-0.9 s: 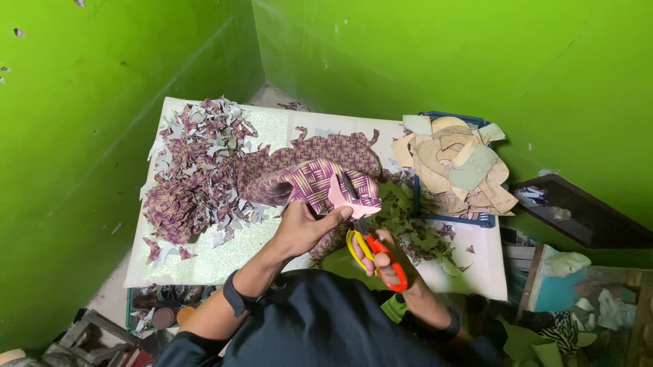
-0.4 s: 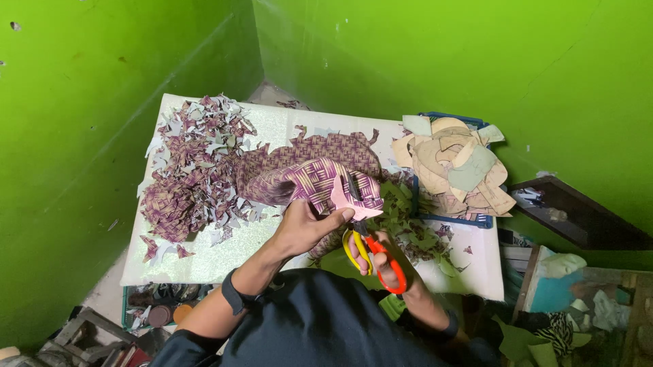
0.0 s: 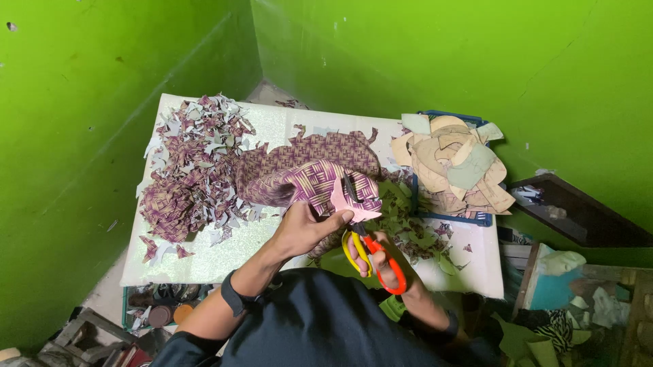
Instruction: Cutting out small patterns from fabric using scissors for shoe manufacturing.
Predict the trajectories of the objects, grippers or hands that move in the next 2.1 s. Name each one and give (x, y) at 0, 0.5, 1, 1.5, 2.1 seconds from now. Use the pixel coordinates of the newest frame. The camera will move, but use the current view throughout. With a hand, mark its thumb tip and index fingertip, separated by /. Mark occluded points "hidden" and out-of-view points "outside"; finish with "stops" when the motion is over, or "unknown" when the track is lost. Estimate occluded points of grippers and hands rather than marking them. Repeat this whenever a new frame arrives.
orange and yellow handled scissors: (363, 233) (361, 232) (374, 234) (385, 240) (384, 234)
pink pattern template: (347, 207) (348, 205) (328, 211) (321, 236) (307, 234)
left hand: (349, 217)/(328, 233) (350, 214)/(322, 236) (327, 222)/(330, 202) (318, 246)/(336, 223) (297, 240)/(311, 231)
right hand: (362, 259)/(355, 260) (379, 256)/(356, 262) (407, 262)/(377, 262) (416, 261)/(390, 257) (410, 258)/(393, 245)

